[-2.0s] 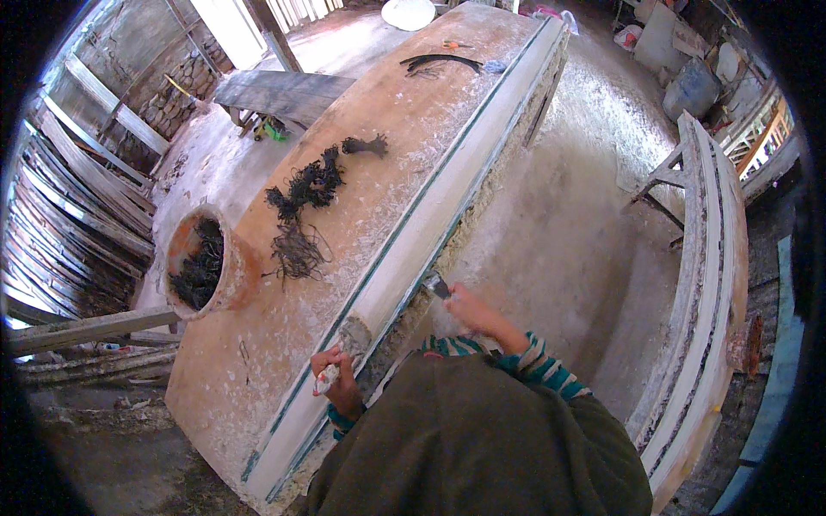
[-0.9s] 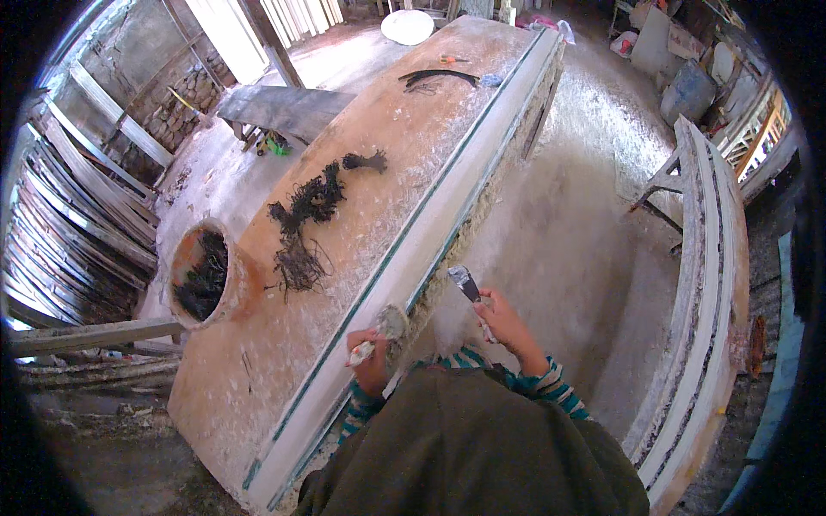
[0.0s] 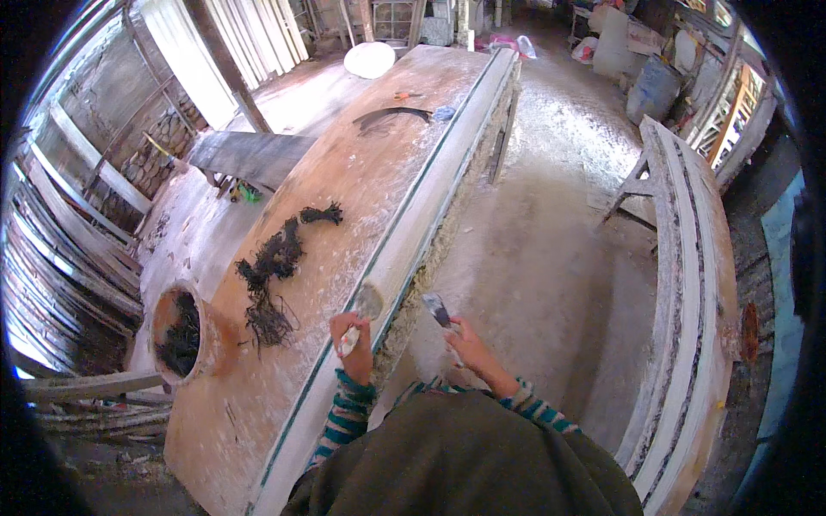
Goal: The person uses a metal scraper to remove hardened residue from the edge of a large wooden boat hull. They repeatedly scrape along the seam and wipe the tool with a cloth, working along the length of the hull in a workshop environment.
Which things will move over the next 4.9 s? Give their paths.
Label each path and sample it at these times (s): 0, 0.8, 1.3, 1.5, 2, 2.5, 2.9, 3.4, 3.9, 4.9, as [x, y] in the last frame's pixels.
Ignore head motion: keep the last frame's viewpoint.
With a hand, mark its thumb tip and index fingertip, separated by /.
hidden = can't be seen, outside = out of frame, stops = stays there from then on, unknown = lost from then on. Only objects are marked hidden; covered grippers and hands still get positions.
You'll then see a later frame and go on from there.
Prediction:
narrow metal scraper with white handle: [445, 322] [427, 295] [428, 289] [433, 284] [451, 251] [483, 242] [446, 276] [471, 258] [517, 235] [447, 272]
wide plaster-caked putty knife: [360, 317] [363, 345] [363, 344] [365, 344] [367, 340] [368, 343] [367, 343] [400, 291] [454, 214] [393, 287]
left hand: [368, 321]/[362, 323] [368, 350]/[364, 349] [367, 349]/[362, 349] [368, 352]/[363, 349] [372, 349]/[369, 345] [370, 349]/[368, 345] [371, 350]/[365, 347] [404, 297]/[399, 294] [462, 216]/[459, 214] [396, 290]/[394, 288]
right hand: [448, 334]/[452, 320] [419, 300]/[429, 294] [424, 289]/[431, 286] [429, 281]/[437, 278] [450, 252]/[457, 248] [470, 251]/[480, 240] [446, 276]/[449, 268] [469, 264]/[473, 255] [518, 238]/[518, 232] [448, 272]/[446, 283]

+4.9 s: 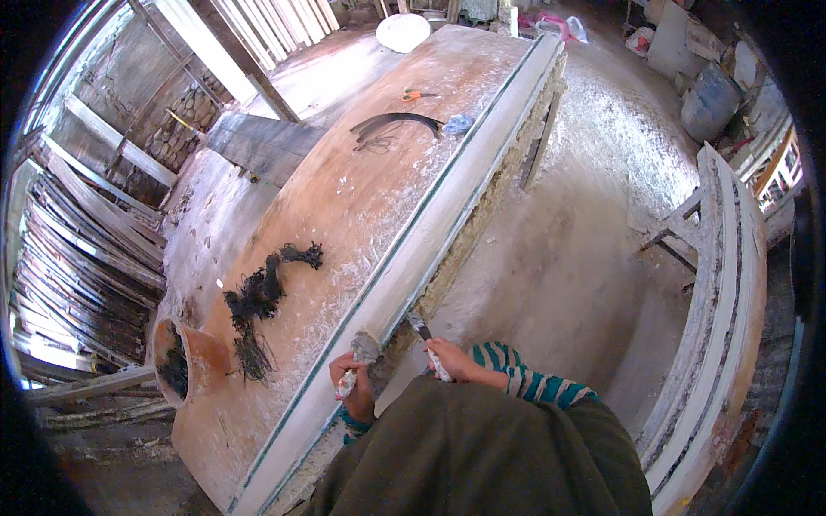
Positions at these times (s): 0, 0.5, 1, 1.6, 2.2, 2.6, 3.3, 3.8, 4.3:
narrow metal scraper with white handle: [427, 339] [422, 343] [450, 273] [428, 326] [450, 294] [445, 287] [462, 272] [489, 243] [495, 227]
wide plaster-caked putty knife: [357, 361] [362, 359] [366, 357] [364, 358] [367, 354] [379, 343] [376, 342] [378, 350] [380, 349]
left hand: [361, 365]/[358, 365] [364, 363]/[360, 363] [369, 362]/[364, 361] [368, 361]/[363, 360] [371, 360]/[368, 357] [385, 351]/[380, 348] [380, 350]/[377, 347] [383, 353]/[379, 353] [385, 351]/[381, 353]
right hand: [427, 341]/[425, 350] [419, 345]/[415, 352] [452, 265]/[443, 276] [425, 326]/[425, 333] [446, 290]/[443, 302] [441, 286]/[440, 297] [461, 275]/[467, 279] [483, 238]/[485, 242] [492, 219]/[494, 226]

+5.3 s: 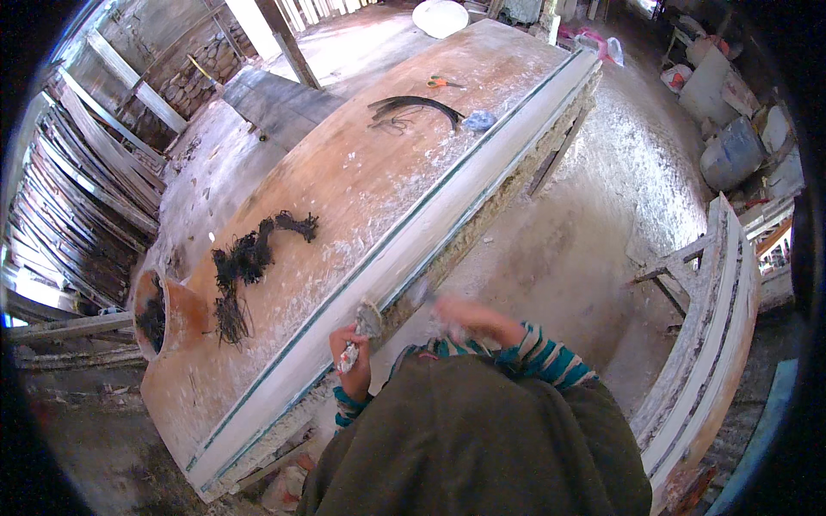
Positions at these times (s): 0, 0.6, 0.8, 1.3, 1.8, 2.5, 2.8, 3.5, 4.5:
narrow metal scraper with white handle: [438, 307] [421, 327] [483, 293] [551, 297] [463, 267] [472, 253] [480, 238] [505, 204] [539, 206]
wide plaster-caked putty knife: [360, 334] [366, 332] [396, 307] [489, 231] [396, 276] [408, 276] [405, 280] [403, 272] [474, 215]
left hand: [364, 340]/[359, 340] [371, 338]/[367, 338] [400, 313]/[398, 312] [491, 240]/[491, 234] [401, 283]/[401, 281] [412, 282]/[415, 271] [408, 284]/[409, 274] [404, 278]/[409, 267] [478, 222]/[479, 214]
right hand: [432, 312]/[437, 317] [432, 319]/[432, 320] [482, 292]/[480, 297] [551, 299]/[546, 301] [455, 271]/[459, 250] [465, 256]/[472, 242] [473, 236]/[480, 224] [499, 204]/[504, 197] [535, 197]/[538, 188]

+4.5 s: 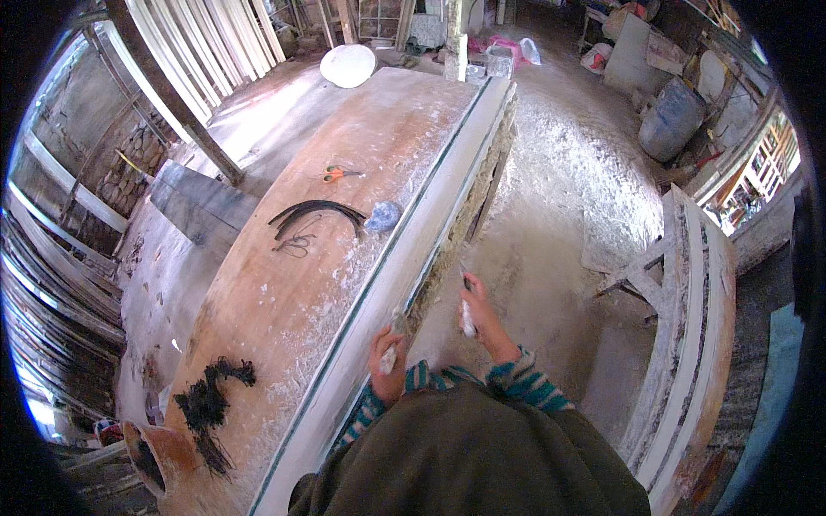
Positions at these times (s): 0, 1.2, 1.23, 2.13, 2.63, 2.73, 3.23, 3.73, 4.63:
narrow metal scraper with white handle: [467, 297] [429, 351] [426, 353] [409, 347] [420, 331] [424, 329] [434, 307] [442, 292] [454, 285]
wide plaster-caked putty knife: [394, 341] [369, 380] [368, 379] [366, 370] [366, 371] [364, 373] [364, 372] [364, 371] [374, 350]
left hand: [400, 346]/[399, 338] [371, 380]/[369, 374] [370, 379]/[369, 373] [371, 371]/[369, 366] [369, 373]/[369, 368] [367, 374]/[367, 369] [366, 374]/[364, 369] [367, 372]/[365, 367] [376, 353]/[374, 346]
right hand: [462, 290]/[464, 275] [432, 354]/[427, 346] [429, 358]/[424, 349] [409, 342]/[410, 334] [422, 329]/[420, 325] [425, 331]/[424, 326] [432, 305]/[430, 300] [439, 291]/[437, 285] [454, 286]/[452, 282]

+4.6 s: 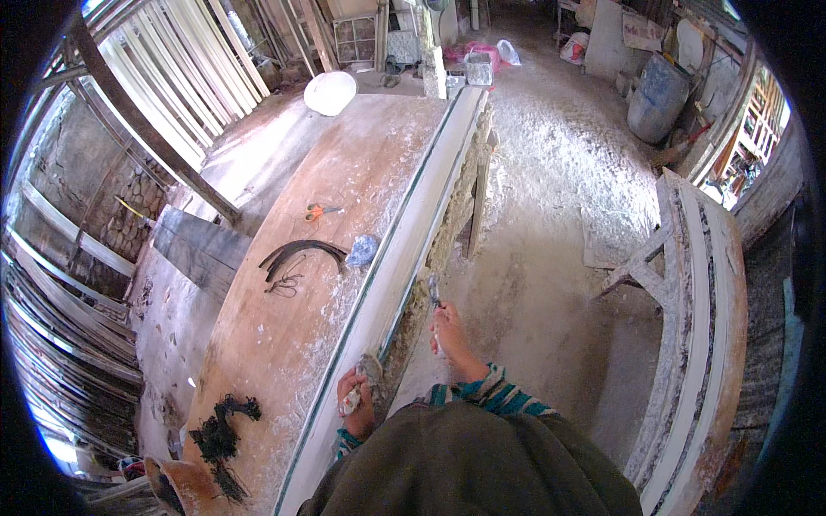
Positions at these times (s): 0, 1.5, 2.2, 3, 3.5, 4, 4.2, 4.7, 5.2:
narrow metal scraper with white handle: [436, 311] [435, 308] [418, 314] [479, 316] [513, 330] [447, 296] [431, 287] [436, 284] [450, 246]
wide plaster-caked putty knife: [361, 382] [367, 371] [369, 371] [388, 344] [428, 254] [382, 341] [398, 309] stops
left hand: [364, 384]/[362, 378] [369, 374]/[367, 368] [371, 374]/[369, 370] [390, 347]/[389, 342] [435, 261]/[432, 255] [387, 341]/[384, 335] [402, 314]/[399, 307] [404, 318]/[402, 310] [405, 320]/[403, 312]
right hand: [436, 312]/[434, 308] [437, 316]/[438, 308] [417, 315]/[416, 313] [478, 314]/[478, 311] [512, 326]/[512, 322] [446, 309]/[444, 292] [434, 303]/[435, 283] [435, 296]/[439, 276] [446, 263]/[448, 250]

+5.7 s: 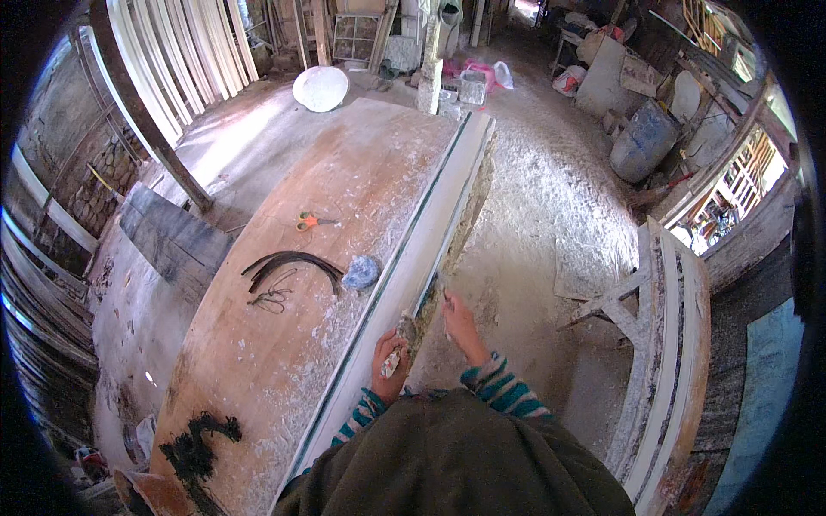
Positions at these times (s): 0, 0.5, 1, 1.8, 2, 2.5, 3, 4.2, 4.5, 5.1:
narrow metal scraper with white handle: [445, 298] [446, 294] [440, 291] [489, 272] [507, 286] [491, 290] [445, 311] [462, 230] [454, 277] [449, 281]
wide plaster-caked putty knife: [402, 345] [401, 346] [399, 345] [404, 334] [425, 286] [440, 254] [382, 349] [396, 334] stops
right hand: [441, 309]/[444, 298] [441, 303]/[444, 292] [441, 290]/[443, 278] [485, 268]/[483, 257] [507, 284]/[505, 273] [487, 289]/[485, 283] [448, 311]/[442, 318] [463, 233]/[455, 242] [454, 277]/[450, 286] [445, 280]/[442, 286]

